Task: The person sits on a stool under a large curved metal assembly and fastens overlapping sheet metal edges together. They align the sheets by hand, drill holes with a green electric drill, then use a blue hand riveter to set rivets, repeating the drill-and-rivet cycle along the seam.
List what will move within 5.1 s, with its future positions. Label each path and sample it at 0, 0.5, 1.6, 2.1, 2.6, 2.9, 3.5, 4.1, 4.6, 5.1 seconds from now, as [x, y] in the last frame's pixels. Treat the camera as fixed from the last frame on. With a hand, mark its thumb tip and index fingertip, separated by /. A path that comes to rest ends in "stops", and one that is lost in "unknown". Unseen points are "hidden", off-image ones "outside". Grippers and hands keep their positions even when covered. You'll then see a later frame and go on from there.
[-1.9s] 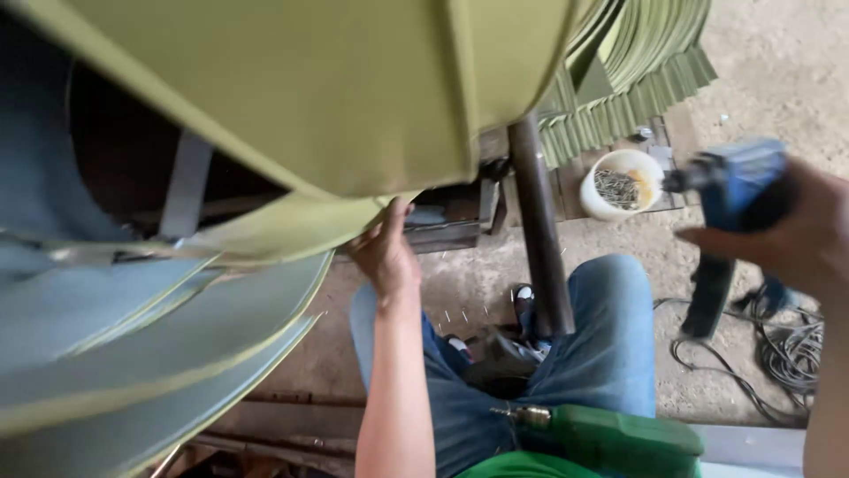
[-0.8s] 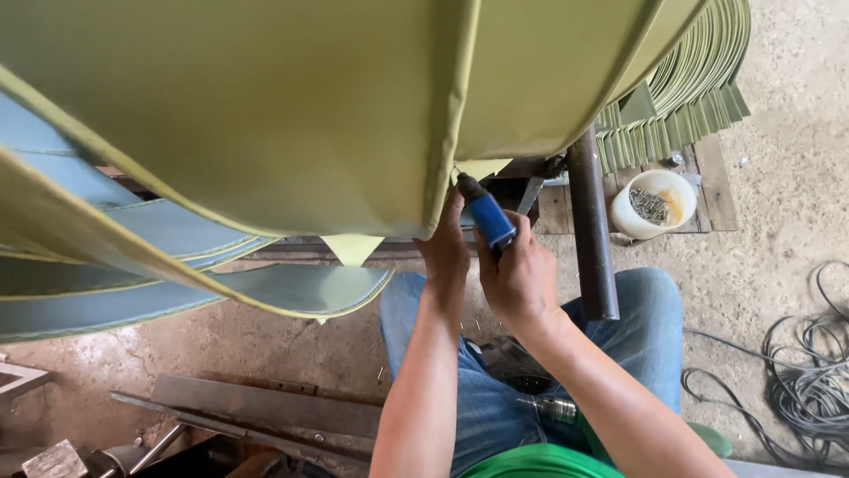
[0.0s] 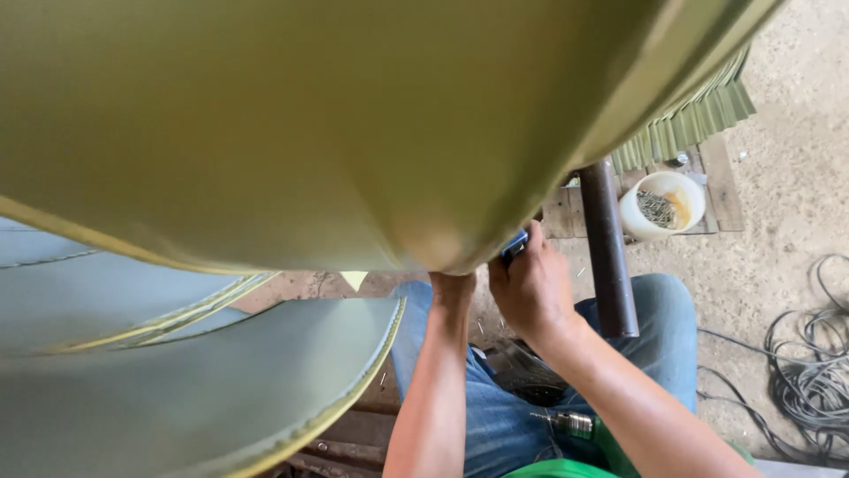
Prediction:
blue hand riveter: [515, 246] [495, 213] [487, 228] [486, 222] [482, 213] [529, 261] [527, 314] [545, 287] [537, 319] [555, 315]
small silver rivet: hidden hidden hidden hidden hidden hidden hidden [711, 188] [628, 273] hidden
left hand: [452, 218]/[445, 206] [528, 231]/[497, 208] [500, 219]/[491, 228] [512, 233]/[489, 229] [512, 235]/[490, 228] [525, 300]/[515, 269] [522, 324]/[511, 301] [543, 296]/[527, 280] [543, 338]/[517, 325] [566, 405]/[532, 346]
right hand: [492, 252]/[516, 228] [489, 244]/[505, 221] [487, 288]/[502, 229] [485, 284]/[497, 238] [470, 268]/[485, 257] [497, 320]/[500, 313] [636, 207]/[635, 204] [715, 198]/[711, 190] [643, 285]/[636, 279] [548, 324]/[532, 323]

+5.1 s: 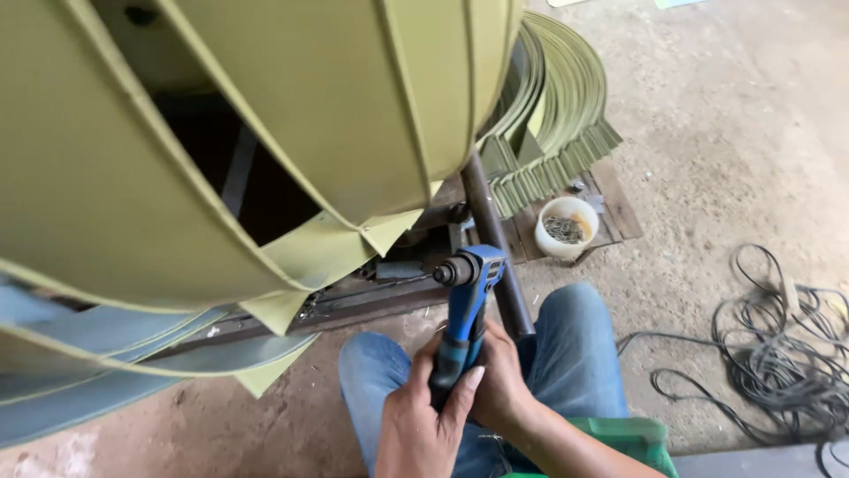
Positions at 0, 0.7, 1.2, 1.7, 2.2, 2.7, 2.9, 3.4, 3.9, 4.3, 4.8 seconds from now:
blue hand riveter: [463, 308] [444, 322] [442, 316] [435, 327] [447, 326] [470, 330] [493, 319] [655, 192] [586, 199] [566, 198] [566, 198]
curved olive sheet metal blade: [100, 186] [100, 186] [100, 186] [100, 186] [100, 186] [100, 186] [100, 186] [100, 186] [100, 186] [100, 186] [261, 240]
small silver rivet: hidden hidden [499, 292] [489, 297] [493, 289] [447, 277] [454, 250] hidden hidden hidden hidden
left hand: [469, 374]/[439, 333] [442, 372]/[414, 349] [414, 371]/[395, 342] [411, 380]/[392, 351] [420, 378]/[399, 352] [450, 407]/[424, 367] [466, 410]/[444, 372] [464, 377]/[454, 354] [430, 344]/[420, 339] [340, 284]/[346, 276] [324, 310]/[328, 301]
right hand: [469, 321]/[455, 322] [481, 321]/[480, 311] [519, 296]/[525, 297] [493, 293]/[499, 291] [497, 299]/[505, 295] [492, 383]/[477, 359] [539, 379]/[494, 349] [641, 187]/[631, 177] [564, 214]/[558, 190] [466, 244]/[464, 230] [349, 258]/[353, 241]

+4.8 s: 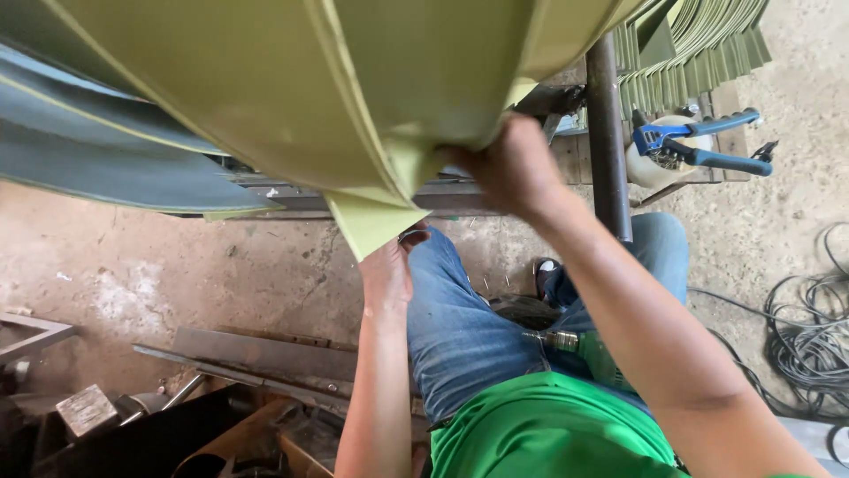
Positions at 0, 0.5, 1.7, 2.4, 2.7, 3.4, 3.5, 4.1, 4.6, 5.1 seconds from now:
curved olive sheet metal blade: [431, 66] [487, 26] [510, 45] [517, 49] [522, 52] [511, 51] [514, 52] [520, 49] [519, 46] [511, 40]
left hand: [396, 207]/[399, 200] [452, 161]/[450, 147] [453, 137]/[417, 115] [425, 151]/[422, 125] [449, 131]/[421, 110] [449, 134]/[414, 113] [449, 134]/[418, 114] [442, 137]/[431, 127] [460, 133]/[408, 118] [459, 128]/[429, 121]
right hand: [442, 153]/[449, 134] [470, 151]/[490, 109] [475, 139]/[508, 105] [469, 126]/[517, 80] [470, 128]/[516, 83] [472, 131]/[519, 88] [472, 132]/[519, 90] [474, 132]/[529, 84] [475, 130]/[533, 83] [490, 148]/[545, 96]

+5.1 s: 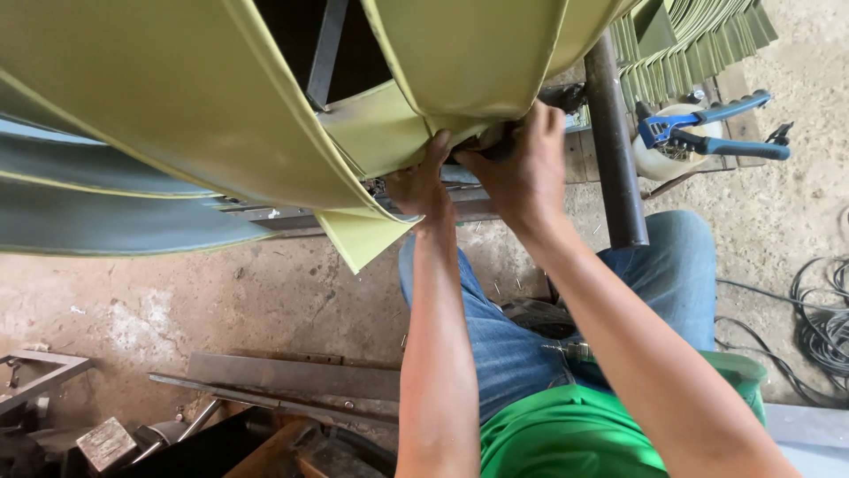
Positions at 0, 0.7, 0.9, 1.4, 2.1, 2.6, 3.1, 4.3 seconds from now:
green electric drill: [593, 365] [664, 376] [754, 364] [535, 267] [524, 258] [526, 257] [521, 257] [506, 255]
curved olive sheet metal blade: [467, 53] [427, 54] [449, 54] [481, 39] [486, 41] [491, 40] [497, 38] [486, 42]
left hand: [441, 135]/[412, 130] [427, 134]/[391, 127] [431, 139]/[407, 132] [438, 142]/[401, 134] [440, 140]/[420, 137] [441, 139]/[421, 136] [440, 139]/[425, 143] [394, 162]/[404, 150]
right hand: [471, 155]/[521, 98] [703, 411]/[704, 367] [758, 395]/[762, 317] [532, 316]/[576, 252] [514, 305]/[556, 245] [517, 305]/[558, 244] [514, 305]/[557, 247] [498, 304]/[533, 240]

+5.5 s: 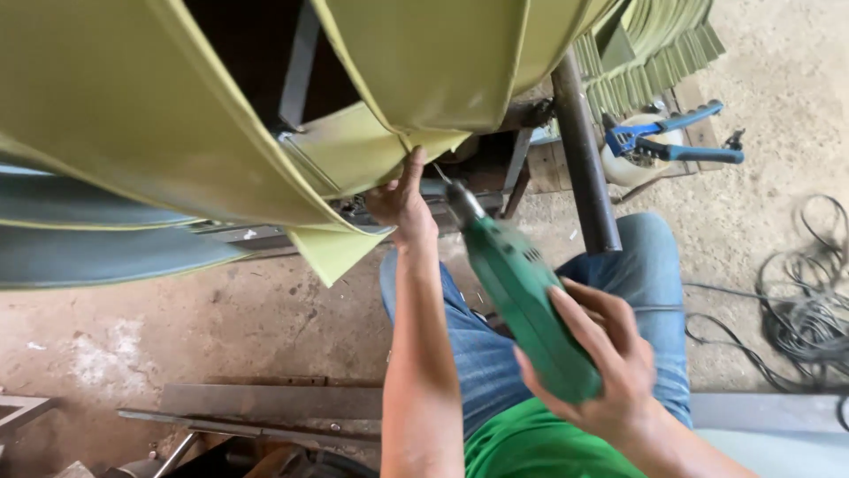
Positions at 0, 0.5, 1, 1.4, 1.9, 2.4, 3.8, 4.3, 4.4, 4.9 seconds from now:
blue hand riveter: [655, 138] [655, 138] [655, 138] [651, 151] [625, 249] [440, 195] [423, 210] [419, 207] [419, 208] [417, 200]
green electric drill: [528, 305] [629, 412] [616, 390] stops
curved olive sheet metal blade: [431, 60] [336, 32] [375, 22] outside [389, 32] [431, 28] [361, 5] stops
left hand: [413, 151]/[389, 146] [395, 145]/[365, 136] [391, 171]/[361, 157] [397, 171]/[367, 159] [404, 164]/[379, 156] [406, 167]/[388, 157] [428, 211]/[418, 189] [425, 216]/[415, 190] stops
right hand: [524, 346]/[558, 288] [679, 460]/[655, 420] [666, 250]/[678, 216] [638, 169]/[644, 135] [610, 287]/[579, 235] [421, 211]/[434, 190] [438, 262]/[446, 200] [439, 254]/[446, 207] [440, 265]/[446, 201] [437, 240]/[445, 206]

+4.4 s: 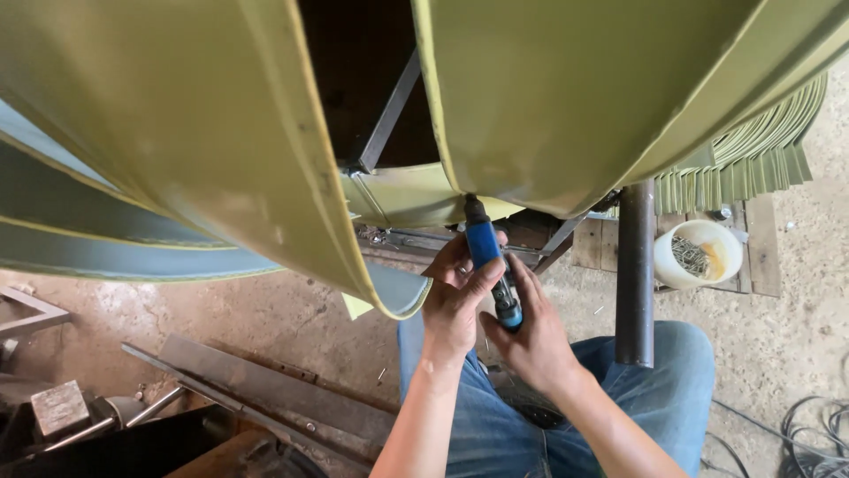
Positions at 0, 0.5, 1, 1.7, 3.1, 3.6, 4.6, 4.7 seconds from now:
blue hand riveter: [488, 252] [487, 244] [487, 246] [520, 333] [522, 335] [509, 335] [548, 344] [539, 342]
small silver rivet: hidden hidden hidden [749, 245] [622, 352] [590, 340] [594, 307] [587, 304]
left hand: [496, 265]/[490, 234] [496, 266]/[493, 236] [487, 265]/[490, 242] [502, 347]/[495, 322] [509, 347]/[498, 330] [493, 352]/[480, 332] [548, 364]/[515, 335] [552, 368]/[519, 336]
right hand: [487, 310]/[512, 251] [491, 284]/[509, 253] [489, 290]/[505, 272] [744, 259]/[741, 250] [641, 359]/[643, 343] [601, 349]/[607, 336] [502, 377]/[502, 316] [498, 372]/[497, 343]

